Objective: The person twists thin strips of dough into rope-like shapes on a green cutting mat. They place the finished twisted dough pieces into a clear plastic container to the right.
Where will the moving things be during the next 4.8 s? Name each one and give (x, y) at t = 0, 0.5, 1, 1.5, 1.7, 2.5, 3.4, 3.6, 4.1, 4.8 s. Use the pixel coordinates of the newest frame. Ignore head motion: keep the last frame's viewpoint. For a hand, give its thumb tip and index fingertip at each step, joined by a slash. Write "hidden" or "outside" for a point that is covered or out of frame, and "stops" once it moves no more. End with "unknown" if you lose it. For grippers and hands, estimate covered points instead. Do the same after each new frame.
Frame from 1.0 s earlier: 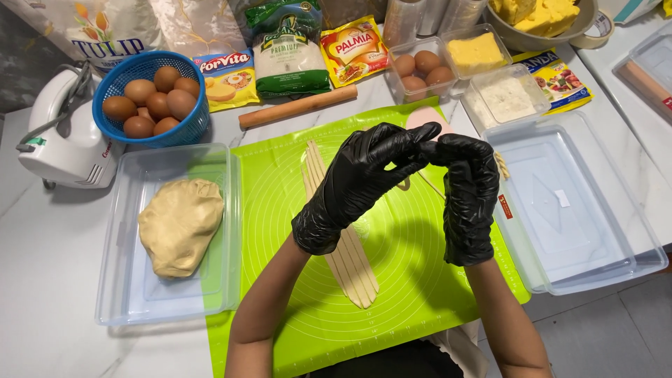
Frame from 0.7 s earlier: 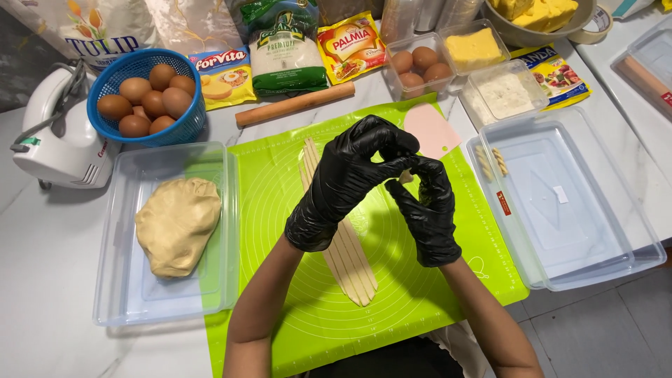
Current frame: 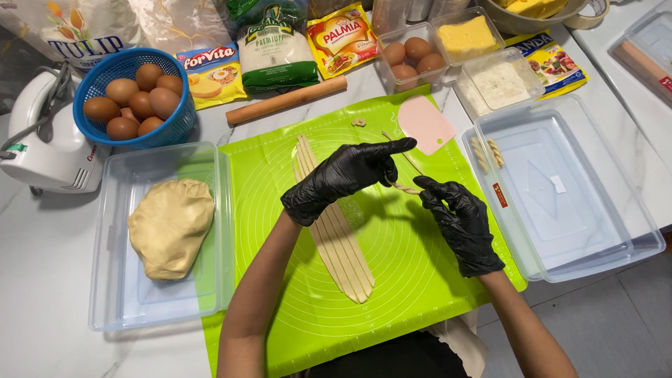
twisted dough strip: (404, 189) (402, 210) (400, 216) (399, 217) (400, 216) (400, 213) (396, 207) (397, 208) (401, 210) (395, 211)
left hand: (384, 174)/(407, 141) (384, 203)/(398, 173) (383, 218)/(398, 192) (380, 218)/(399, 188) (381, 215)/(396, 189) (380, 213)/(398, 186) (383, 196)/(389, 199) (379, 203)/(389, 194) (376, 204)/(383, 202) (373, 209)/(376, 200)
right hand: (430, 195)/(427, 176) (423, 215)/(426, 202) (422, 222)/(429, 206) (422, 230)/(423, 216) (424, 227)/(427, 214) (419, 218)/(422, 206) (419, 206)/(425, 198) (418, 215)/(423, 202) (417, 202)/(424, 190) (404, 119)/(436, 111)

